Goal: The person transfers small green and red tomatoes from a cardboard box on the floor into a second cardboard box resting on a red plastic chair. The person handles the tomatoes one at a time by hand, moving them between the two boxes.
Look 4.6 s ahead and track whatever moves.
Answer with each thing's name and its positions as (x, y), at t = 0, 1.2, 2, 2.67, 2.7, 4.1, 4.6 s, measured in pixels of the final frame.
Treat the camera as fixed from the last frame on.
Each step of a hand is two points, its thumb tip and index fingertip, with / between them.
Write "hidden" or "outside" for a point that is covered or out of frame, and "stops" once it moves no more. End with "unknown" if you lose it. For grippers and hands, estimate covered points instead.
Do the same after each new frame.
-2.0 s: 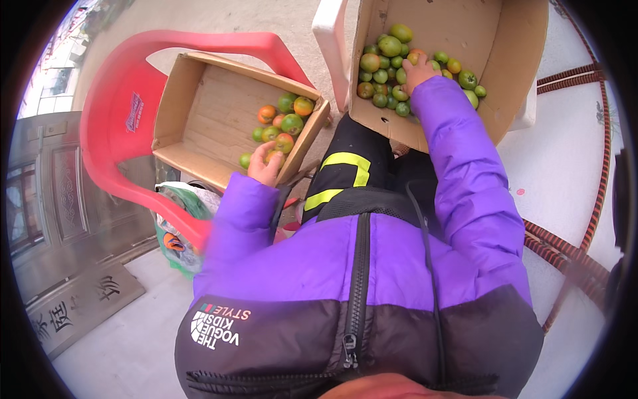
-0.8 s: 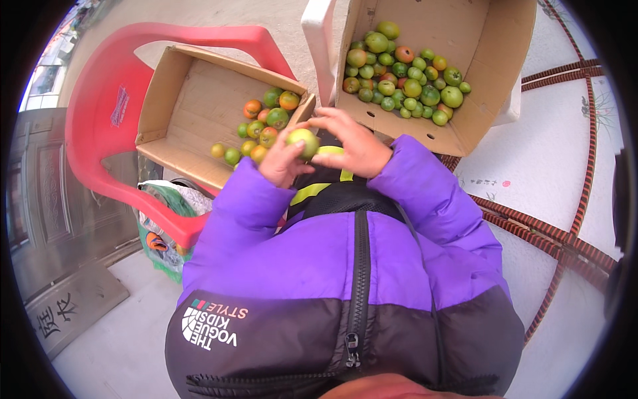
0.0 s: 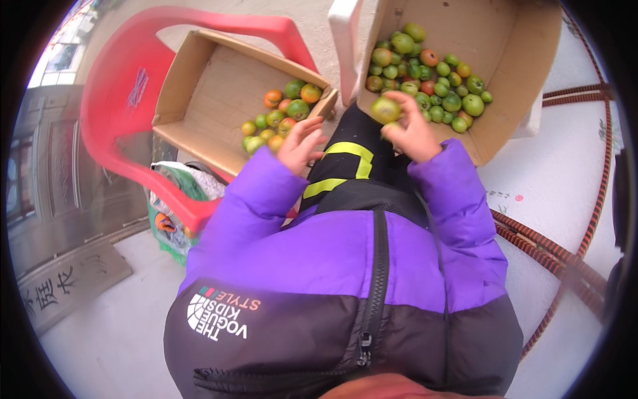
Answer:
olive green tomato: (386, 110) (279, 79) stops
light green tomato: hidden hidden (274, 114) (283, 97) stops
left hand: (315, 132)/(318, 119) (290, 134)/(289, 127) (261, 106)/(265, 103) (262, 126)/(260, 122) (265, 127)/(265, 122) (309, 129)/(327, 128) (269, 134)/(267, 128)
right hand: (385, 129)/(385, 98) (403, 103)/(410, 83) (347, 135)/(348, 105) (433, 92)/(437, 80) (433, 91)/(437, 80) (339, 151)/(332, 133) (395, 93)/(402, 76)

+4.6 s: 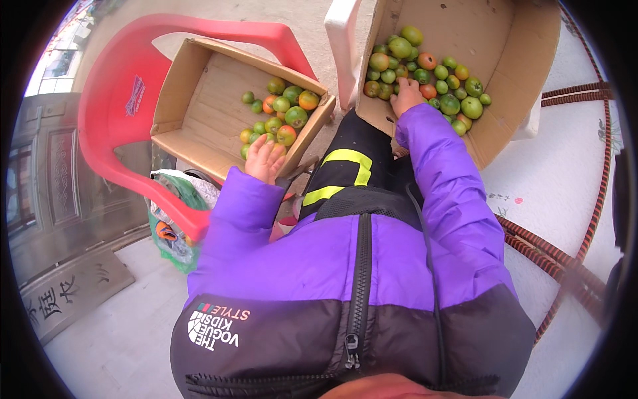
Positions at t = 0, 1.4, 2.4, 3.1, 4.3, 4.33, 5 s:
orange and green tomato: hidden hidden (405, 75) (292, 116) stops
large green tomato: (400, 47) (400, 47) (400, 47) (399, 53) (280, 145) (280, 146) hidden
pinkish orange tomato: (427, 61) (427, 61) (427, 61) (427, 61) (428, 65) (429, 65) (295, 134)
left hand: (267, 142)/(265, 135) (291, 125)/(314, 124) (268, 140)/(272, 132) (265, 138)/(265, 129) (272, 139)/(268, 130) (272, 139)/(268, 129) (292, 133)/(297, 121)
right hand: (393, 97)/(400, 80) (355, 100)/(355, 86) (394, 79)/(409, 66) (396, 65)/(401, 44) (429, 74)/(431, 59) (428, 74)/(433, 59) (393, 111)/(397, 92)

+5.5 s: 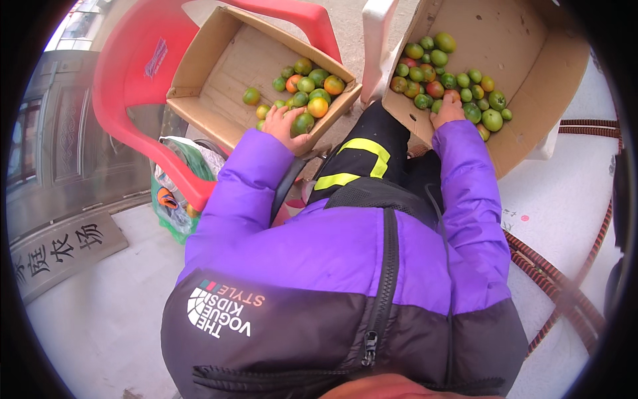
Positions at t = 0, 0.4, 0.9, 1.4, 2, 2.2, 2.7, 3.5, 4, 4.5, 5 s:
deep green tomato: (302, 123) (280, 100) hidden hidden hidden hidden hidden hidden hidden hidden hidden
pale green tomato: hidden (449, 106) (407, 109) (286, 107) hidden hidden hidden hidden hidden hidden hidden
green tomato: hidden hidden hidden hidden (443, 119) (377, 130) hidden hidden hidden hidden hidden
small green tomato: hidden hidden hidden hidden (454, 110) (386, 111) (361, 126) hidden hidden hidden hidden
yellow-green tomato: hidden hidden hidden hidden hidden hidden hidden hidden (465, 112) (326, 122) (297, 103)
left hand: (304, 134)/(300, 111) (280, 106)/(264, 88) (304, 97)/(286, 71) (296, 106)/(276, 89) (322, 116)/(317, 99) (362, 132)/(370, 122) (333, 110)/(344, 112) (291, 121)/(279, 108) (300, 120)/(293, 105) (319, 115)/(330, 104) (305, 116)/(293, 100)
right hand: (434, 114)/(447, 99) (441, 108)/(461, 102) (400, 117)/(417, 99) (445, 117)/(458, 103) (447, 108)/(460, 101) (384, 122)/(390, 106) (363, 141)/(360, 118) (484, 102)/(499, 92) (457, 116)/(473, 106) (439, 108)/(447, 94) (480, 127)/(490, 116)

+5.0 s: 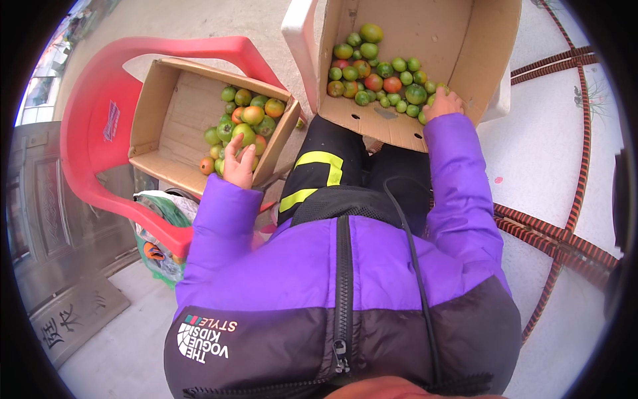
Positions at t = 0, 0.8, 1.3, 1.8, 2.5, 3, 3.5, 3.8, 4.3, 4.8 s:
large pale green tomato: (436, 101) (384, 110) (335, 123) (215, 148) (208, 147) stops
large green tomato: hidden (211, 153) (206, 171) stops
green tomato: hidden hidden hidden hidden (320, 160) (301, 153) hidden hidden hidden hidden
green and yellow tomato: hidden hidden hidden hidden hidden hidden hidden hidden (367, 109) (246, 125)
green tomato: hidden hidden hidden hidden hidden hidden hidden hidden (376, 122) (325, 149)
left hand: (252, 145)/(240, 133) (220, 151)/(202, 147) (294, 142)/(285, 123) (226, 152)/(211, 145) (307, 157)/(312, 144) (282, 156)/(287, 138) (239, 152)/(227, 137) (253, 156)/(243, 138) (299, 160)/(290, 133) (263, 131)/(231, 111)
right hand: (429, 105)/(437, 91) (412, 102)/(418, 84) (347, 135)/(349, 113) (408, 115)/(420, 105) (315, 174)/(308, 153) (308, 165)/(295, 144) (384, 78)/(391, 62) (383, 79)/(390, 63) (379, 103)/(366, 103) (316, 132)/(310, 137)

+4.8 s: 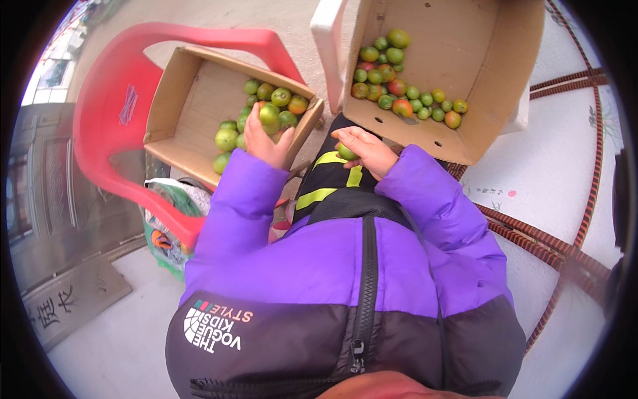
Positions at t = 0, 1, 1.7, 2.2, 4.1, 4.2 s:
red tomato: (402, 107) (394, 110) (238, 120) (224, 104) stops
red and green tomato: hidden hidden hidden (414, 95) (269, 123) hidden
left hand: (286, 127)/(255, 104) (308, 148)/(298, 122) (270, 146)/(244, 132) (284, 144)/(264, 125) (282, 128)/(268, 119) (289, 131)/(279, 119)
right hand: (341, 131)/(333, 137) (388, 123)/(394, 100) (397, 96)/(408, 83) (407, 99)/(411, 92) (384, 106)/(393, 96) (381, 106)/(390, 94)

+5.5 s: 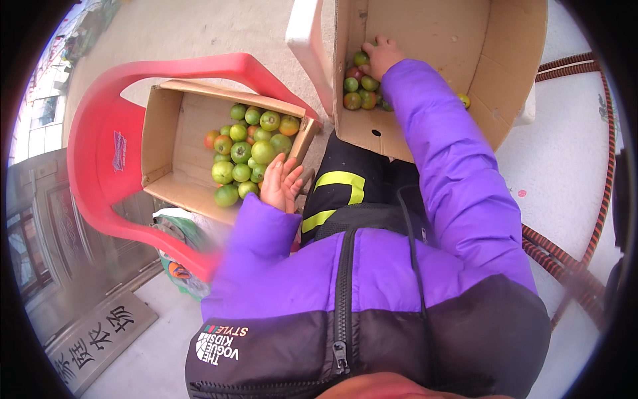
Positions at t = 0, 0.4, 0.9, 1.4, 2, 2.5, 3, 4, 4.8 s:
large yellow-green tomato: hidden hidden (310, 174) (244, 137) stops
reddish tomato: hidden (354, 75) (354, 75) (362, 83) (374, 97) (253, 171) (198, 191) stops
orange-green tomato: hidden hidden hidden hidden hidden (370, 99) (370, 99) (259, 162) (240, 159)
orange-green tomato: hidden hidden hidden hidden (351, 99) (351, 99) (351, 99) (351, 99) (383, 117)
left hand: (277, 164)/(280, 155) (284, 162)/(289, 153) (287, 164)/(311, 154) (284, 166)/(297, 154) (292, 163)/(304, 152) (247, 163)/(268, 148) (304, 167)/(320, 159) (253, 165)/(274, 151) (288, 163)/(304, 153)
right hand: (367, 68)/(365, 50) (399, 98)/(404, 92) (334, 154)/(333, 143) (357, 77)/(349, 62) (370, 107)/(380, 81) (374, 122)/(375, 100) (390, 106)/(395, 87) (351, 135)/(349, 111) (389, 100)/(382, 97)

